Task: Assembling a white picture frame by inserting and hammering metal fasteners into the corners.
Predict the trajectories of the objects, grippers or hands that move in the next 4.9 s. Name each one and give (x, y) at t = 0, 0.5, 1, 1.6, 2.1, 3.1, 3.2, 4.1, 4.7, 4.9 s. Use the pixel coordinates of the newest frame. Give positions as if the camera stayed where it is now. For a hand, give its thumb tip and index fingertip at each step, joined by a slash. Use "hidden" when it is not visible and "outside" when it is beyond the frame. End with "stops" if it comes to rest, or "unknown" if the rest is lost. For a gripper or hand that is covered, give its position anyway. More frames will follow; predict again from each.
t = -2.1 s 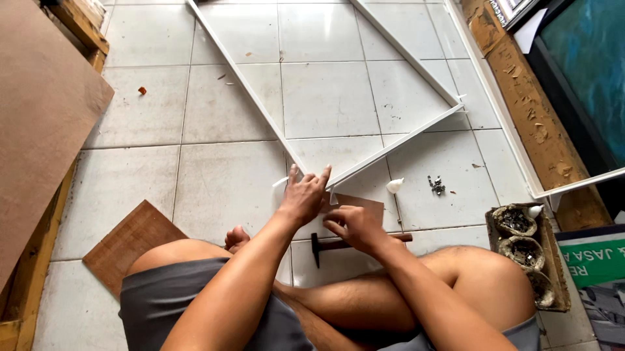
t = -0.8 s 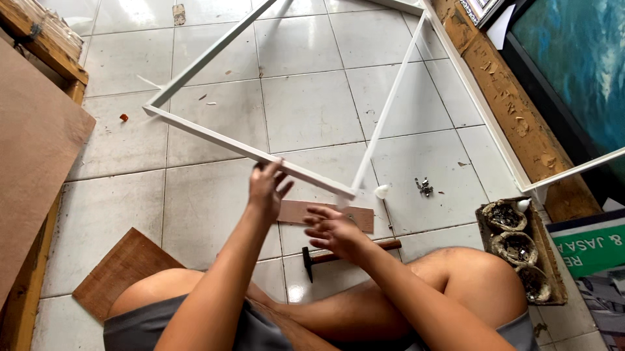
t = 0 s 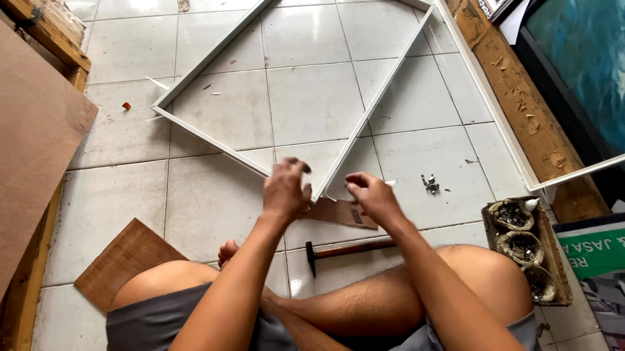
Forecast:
small hammer with wooden handle: (348, 250) (348, 250) (348, 250) (348, 250) (348, 250) (348, 250) (348, 250) (343, 204) (339, 216) (338, 205)
small metal fastener: hidden hidden hidden (428, 169) (311, 194) (306, 194) (306, 193) (303, 206) stops
left hand: (308, 187)/(308, 173) (299, 206)/(305, 191) (341, 222)/(356, 190) (324, 221)/(328, 186) (294, 212)/(295, 179) (300, 221)/(292, 184) (300, 221)/(293, 185) (284, 216)/(285, 184) (284, 220)/(298, 192) (286, 221)/(298, 194)
right hand: (347, 187)/(345, 179) (341, 219)/(333, 199) (416, 168)/(415, 160) (426, 171)/(426, 170) (312, 192)/(311, 190) (310, 193)/(308, 191) (309, 191)/(308, 189) (331, 202)/(331, 192) (325, 211)/(313, 189) (325, 203)/(318, 178)

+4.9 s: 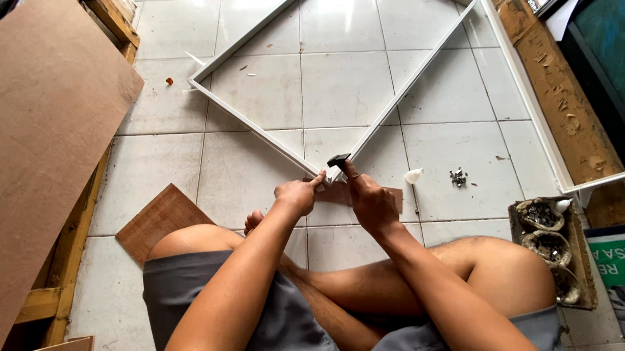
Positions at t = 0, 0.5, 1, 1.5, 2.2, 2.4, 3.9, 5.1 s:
small hammer with wooden handle: (361, 187) (358, 198) (362, 195) (374, 192) (417, 154) (457, 129) (363, 194) (363, 201)
left hand: (308, 199)/(322, 175) (306, 197)/(322, 177) (306, 198)/(322, 177) (312, 205)/(318, 173) (378, 147)/(371, 104) (444, 118)/(441, 64) (326, 240)/(313, 204) (317, 241)/(318, 205)
right hand: (350, 182)/(344, 158) (346, 192)/(333, 171) (350, 190)/(340, 168) (361, 190)/(369, 173) (406, 147)/(405, 134) (454, 116)/(455, 101) (356, 191)/(352, 181) (356, 197)/(350, 184)

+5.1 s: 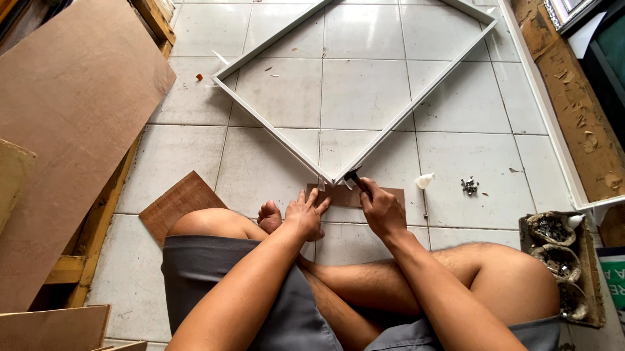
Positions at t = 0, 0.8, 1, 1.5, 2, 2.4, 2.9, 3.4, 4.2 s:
small hammer with wooden handle: (372, 199) (364, 195) (361, 194) (360, 197) (361, 195) (359, 189) (359, 193) (361, 199) (378, 225)
left hand: (324, 235)/(328, 200) (332, 218)/(334, 184) (330, 216)/(334, 185) (320, 220)/(332, 189) (316, 198)/(326, 168) (310, 201)/(325, 175) (313, 199)/(326, 176) (313, 198)/(327, 177) (355, 214)/(372, 181)
right hand: (365, 193)/(360, 181) (354, 193)/(347, 170) (351, 189)/(343, 165) (352, 193)/(341, 173) (353, 190)/(345, 167) (351, 184)/(341, 160) (350, 191)/(340, 167) (353, 195)/(341, 174) (411, 200)/(408, 196)

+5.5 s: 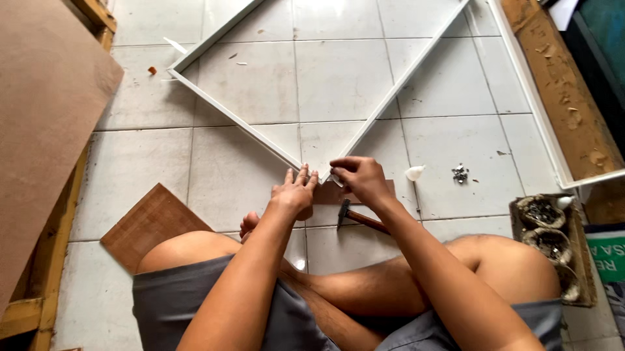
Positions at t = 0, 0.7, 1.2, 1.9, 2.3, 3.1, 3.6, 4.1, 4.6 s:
small hammer with wooden handle: (367, 220) (367, 220) (367, 220) (374, 211) (359, 198) (353, 194) (353, 192) (354, 198) (361, 201)
small metal fastener: (331, 170) (321, 179) (321, 179) (323, 180) hidden hidden hidden hidden hidden
left hand: (308, 213)/(314, 174) (308, 209)/(313, 173) (311, 209)/(314, 173) (303, 213)/(313, 173) (301, 209)/(313, 174) (307, 199)/(314, 176) stops
right hand: (334, 170)/(331, 162) (324, 179)/(321, 175) (323, 179)/(322, 176) (355, 215)/(359, 207) (349, 197)/(339, 172) (349, 194)/(340, 167) (344, 195)/(336, 169) (345, 196)/(336, 171) (346, 196)/(338, 174)

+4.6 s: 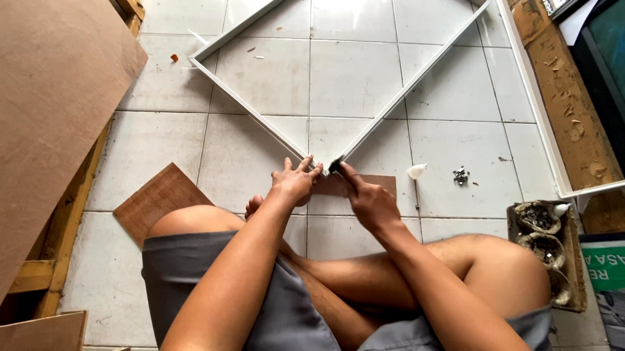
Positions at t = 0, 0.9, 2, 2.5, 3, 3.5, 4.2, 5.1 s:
white picture frame: (334, 57) (358, 59) (316, 55) (326, 50) (317, 40) (328, 38) (329, 42) (326, 52)
small hammer with wooden handle: (361, 191) (365, 223) stops
thin brown plywood strip: (345, 186) (345, 186) (345, 186) (345, 186) (350, 184) (359, 187) stops
small metal fastener: hidden hidden hidden hidden hidden hidden (458, 174) (341, 191)
left hand: (307, 187)/(319, 167) (341, 199)/(346, 183) (287, 103)/(289, 102) (323, 118)/(299, 107) (322, 140)/(311, 135) (372, 206)/(390, 180) (327, 175)/(335, 153) (314, 186)/(340, 162)
right hand: (348, 184)/(342, 165) (400, 117)/(398, 123) (449, 170)/(421, 178) (396, 172)/(390, 178) (349, 183)/(344, 173) (479, 174)/(478, 169) (460, 173)/(460, 172) (344, 195)/(339, 191)

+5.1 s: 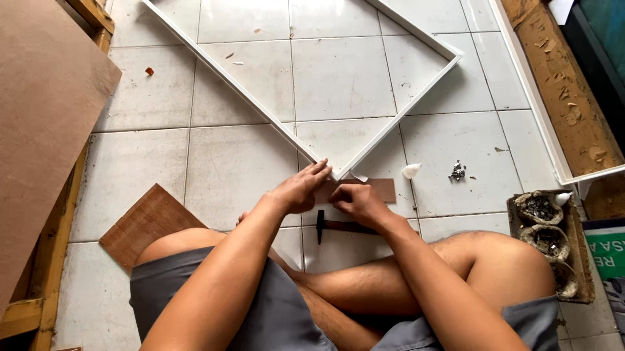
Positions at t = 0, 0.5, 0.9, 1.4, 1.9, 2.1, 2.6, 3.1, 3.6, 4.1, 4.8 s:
small hammer with wooden handle: (353, 227) (353, 227) (353, 227) (353, 227) (353, 227) (353, 227) (363, 230) (387, 193) (388, 185) (383, 197) (382, 197)
small white glue bottle: (410, 171) (426, 171) (434, 172) stops
small metal fastener: (332, 199) (354, 183) (378, 161) (353, 171) (353, 172) (352, 171) (352, 176) (352, 176) (352, 176) hidden hidden
left hand: (303, 195)/(328, 168) (330, 222)/(334, 191) (338, 212)/(335, 184) (336, 207)/(345, 172) (334, 207)/(345, 173) (333, 208)/(346, 173) (331, 204)/(341, 167) (326, 200)/(345, 173) (324, 201)/(346, 173) (325, 197)/(340, 168) (327, 196)/(341, 167)
right hand: (336, 203)/(330, 199) (358, 187)/(354, 180) (379, 164)/(378, 158) (356, 174)/(354, 169) (355, 173)/(354, 167) (355, 173)/(354, 167) (345, 243)/(344, 219) (377, 184)/(371, 165) (380, 181)/(378, 156) (370, 186)/(361, 166) (369, 185)/(361, 165)

